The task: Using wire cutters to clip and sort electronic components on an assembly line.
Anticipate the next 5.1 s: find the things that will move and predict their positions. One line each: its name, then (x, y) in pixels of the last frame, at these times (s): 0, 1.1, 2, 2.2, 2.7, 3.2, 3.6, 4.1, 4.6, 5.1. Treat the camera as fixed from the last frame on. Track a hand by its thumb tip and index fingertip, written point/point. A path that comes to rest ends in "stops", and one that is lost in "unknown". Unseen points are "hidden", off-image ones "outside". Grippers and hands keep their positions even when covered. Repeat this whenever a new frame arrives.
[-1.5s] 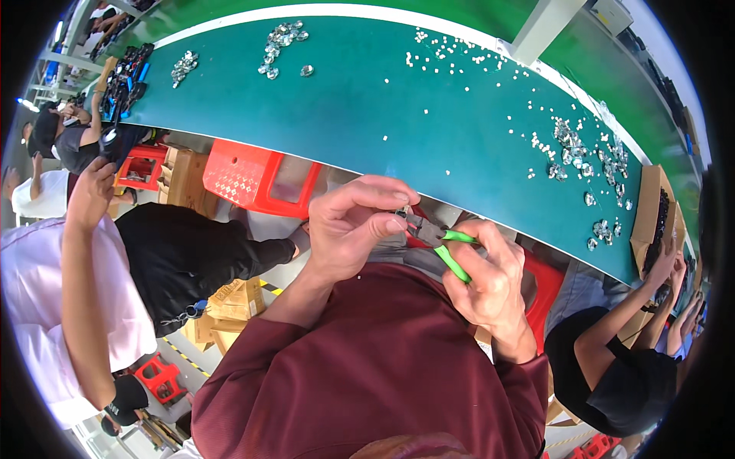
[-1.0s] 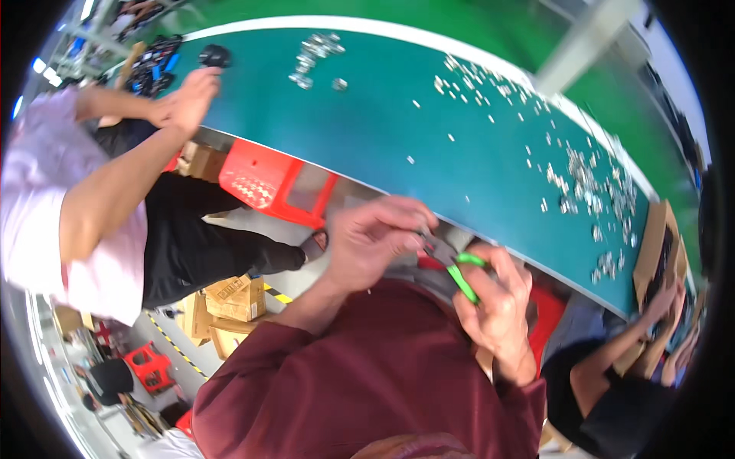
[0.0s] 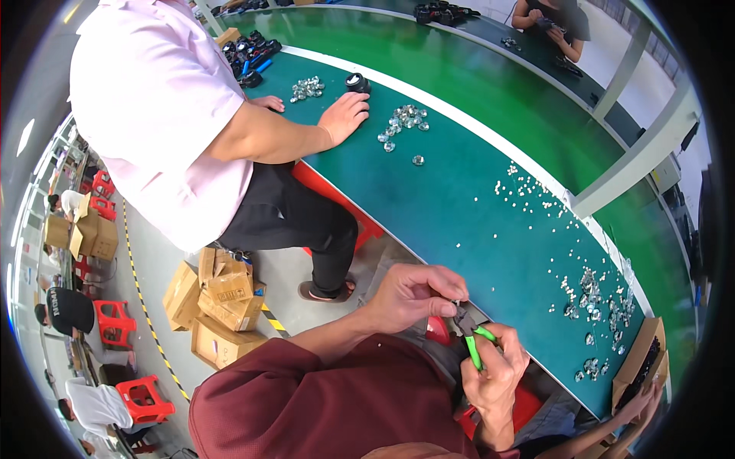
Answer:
green-handled wire cutters: (470, 330) (542, 285) (533, 285) (533, 287) (545, 291) (563, 354) (564, 335) (543, 336) (527, 340) (530, 318)
small round circuit board: (459, 308) (421, 232) (417, 160) (401, 139) hidden hidden hidden hidden hidden hidden
small round circuit board: (571, 311) (571, 311) (571, 311) (571, 311) (571, 311) (571, 314) (555, 304) (524, 324) (511, 305) (500, 305)
small round circuit board: (418, 161) (418, 161) (414, 140) (413, 136) hidden hidden hidden hidden hidden hidden
left hand: (450, 313)/(456, 298) (417, 243)/(413, 224) (418, 175)/(413, 163) (403, 147)/(403, 135) (515, 241)/(525, 229) (559, 310)/(566, 309) (547, 310)/(557, 292) (514, 325)/(524, 306) (501, 315)/(517, 285) (490, 316)/(506, 294)
right hand: (476, 355)/(476, 338) (534, 310)/(537, 293) (527, 307)/(535, 287) (525, 310)/(534, 291) (531, 308)/(548, 290) (550, 347)/(559, 340) (547, 332)/(559, 322) (524, 328)/(535, 322) (508, 337)/(523, 336) (509, 330)/(520, 318)

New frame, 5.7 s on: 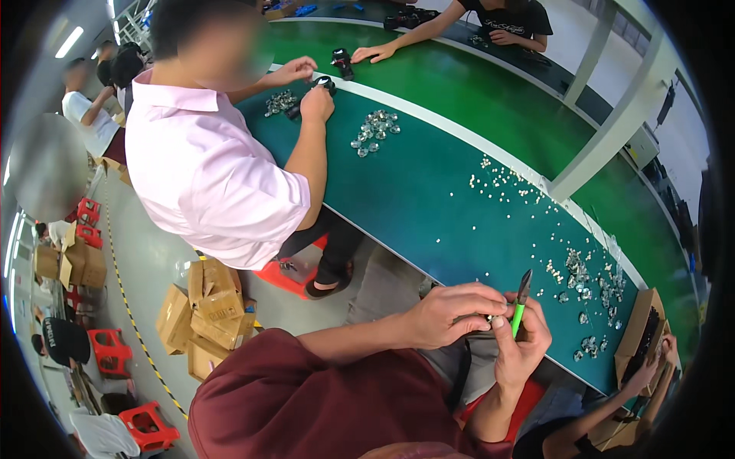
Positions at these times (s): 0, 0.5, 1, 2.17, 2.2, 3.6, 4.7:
green-handled wire cutters: (520, 302) (516, 301) (512, 302) (485, 320) (486, 320) (481, 327) (474, 327)
small round circuit board: (493, 320) (490, 324) (489, 329) (470, 288) (470, 288) (473, 297) (461, 299)
left hand: (485, 323)/(503, 309) (483, 330)/(505, 310) (483, 331)/(501, 313) (459, 299)/(473, 272) (459, 299)/(473, 272) (467, 303)/(481, 281) (457, 307)/(467, 286)
right hand: (496, 317)/(503, 310) (492, 320)/(497, 313) (491, 324)/(494, 318) (486, 342)/(492, 322) (487, 343)/(493, 322) (478, 342)/(484, 334) (476, 345)/(479, 334)

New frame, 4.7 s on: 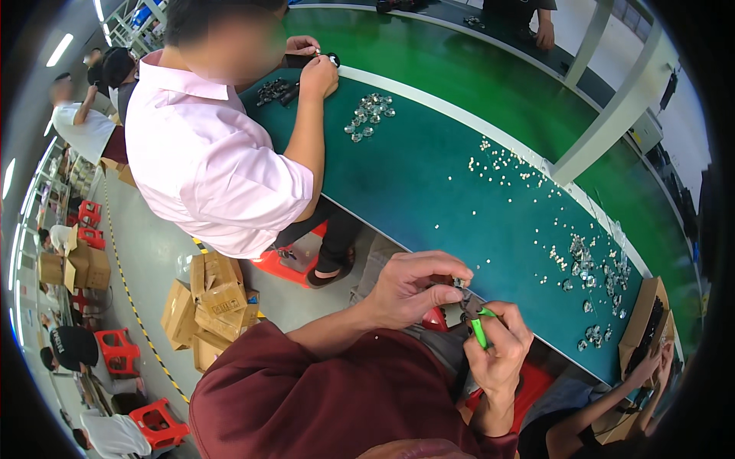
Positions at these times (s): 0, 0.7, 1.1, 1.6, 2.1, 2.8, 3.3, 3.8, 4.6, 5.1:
green-handled wire cutters: (475, 316) (468, 314) (466, 314) (468, 314) (466, 315) (471, 322) (464, 317) (462, 320) stops
small round circuit board: (461, 288) (447, 282) (442, 286) (444, 287) (442, 287) (449, 295) (438, 292) (435, 293) (434, 299) (430, 299)
left hand: (456, 296)/(467, 274) (449, 301)/(458, 270) (446, 298)/(453, 275) (444, 302)/(450, 274) (440, 297)/(453, 276) (447, 304)/(457, 286) (440, 304)/(449, 281) (437, 304)/(446, 283) (439, 317)/(447, 288) (436, 316)/(443, 292)

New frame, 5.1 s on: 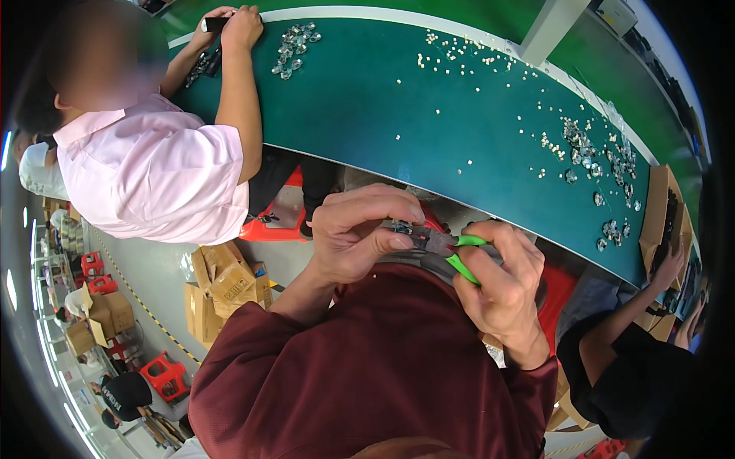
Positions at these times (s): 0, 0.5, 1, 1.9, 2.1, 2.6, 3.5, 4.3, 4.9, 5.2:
green-handled wire cutters: (449, 248) (448, 247) (447, 245) (534, 161) (533, 162) (529, 168) (530, 188) (527, 187) (527, 169) (524, 164)
small round circuit board: (401, 228) (398, 227) (399, 225) (368, 186) (369, 176) (350, 125) hidden hidden hidden hidden
left hand: (413, 248)/(416, 216) (411, 246)/(414, 214) (401, 228)/(403, 203) (373, 199)/(370, 173) (377, 189)/(372, 165) (368, 130)/(360, 115) (319, 89)/(315, 82) (313, 91)/(312, 81) (312, 78)/(313, 70) (315, 78)/(309, 72)
right hand: (464, 268)/(464, 253) (465, 267)/(465, 252) (483, 266)/(485, 254) (536, 183)/(537, 170) (535, 183)/(536, 166) (531, 190)/(534, 174) (524, 202)/(534, 187) (523, 207)/(530, 189) (525, 189)/(530, 177) (523, 187)/(528, 172)

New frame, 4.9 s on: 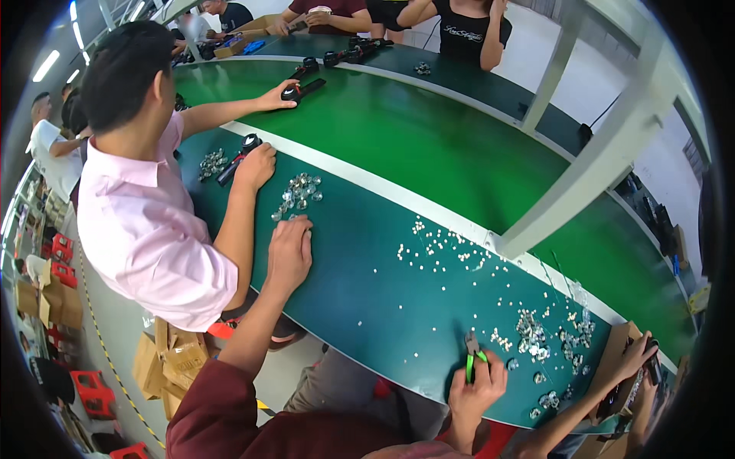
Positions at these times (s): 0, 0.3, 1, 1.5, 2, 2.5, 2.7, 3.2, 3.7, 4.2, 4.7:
green-handled wire cutters: (473, 353) (472, 349) (469, 343) (498, 393) (500, 394) (480, 391) (453, 406) (424, 402) (421, 395) stops
small round circuit board: hidden hidden hidden hidden hidden (447, 382) (423, 401) (387, 403) (386, 396) (391, 404) (394, 400)
left hand: (305, 234)/(308, 227) (308, 231)/(305, 225) (291, 216)/(293, 206) (490, 383)/(521, 366) (498, 364)/(506, 353) (440, 392)/(458, 374) (419, 410)/(429, 394) (381, 416)/(390, 389) (380, 404)/(386, 380) (384, 407)/(392, 393) (385, 412)/(390, 402)
right hand: (467, 370)/(475, 360) (466, 367)/(473, 356) (467, 361)/(472, 351) (490, 385)/(495, 382) (490, 386)/(494, 382) (458, 393)/(467, 384) (426, 408)/(436, 400) (395, 409)/(400, 403) (390, 405)/(400, 396) (400, 407)/(399, 399) (396, 406)/(400, 405)

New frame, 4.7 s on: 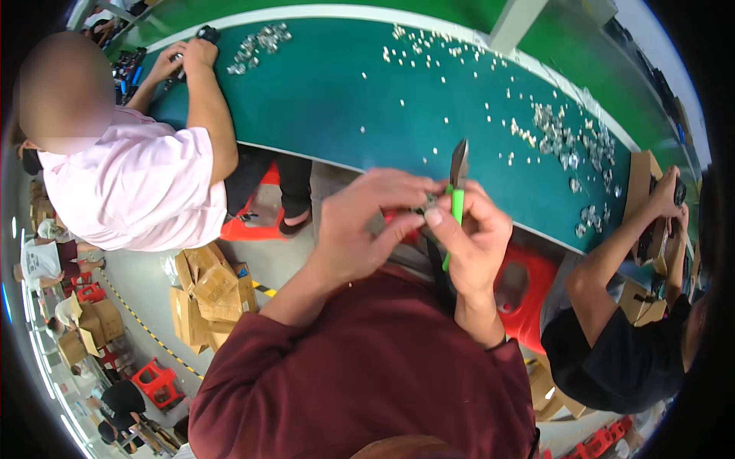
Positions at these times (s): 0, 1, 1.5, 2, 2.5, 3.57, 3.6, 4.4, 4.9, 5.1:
green-handled wire cutters: (456, 189) (433, 229) (432, 231) (426, 236) (427, 241) (420, 245) (420, 245) (523, 163) (562, 212) (572, 201)
small round circuit board: (428, 204) (380, 198) (386, 207) (387, 206) (384, 217) (371, 230) (371, 230) (288, 90) hidden hidden
left hand: (423, 225)/(425, 203) (374, 221)/(373, 178) (387, 226)/(383, 187) (397, 234)/(391, 181) (392, 236)/(393, 199) (386, 254)/(380, 214) (385, 251)/(380, 214) (303, 91)/(296, 82) (513, 174)/(525, 148) (542, 186)/(548, 175)
right hand: (433, 215)/(437, 212) (443, 248)/(442, 232) (446, 249)/(446, 234) (430, 253)/(441, 247) (428, 255)/(439, 247) (423, 260)/(440, 254) (424, 260)/(440, 254) (516, 176)/(518, 167) (552, 198)/(551, 193) (558, 198)/(559, 190)

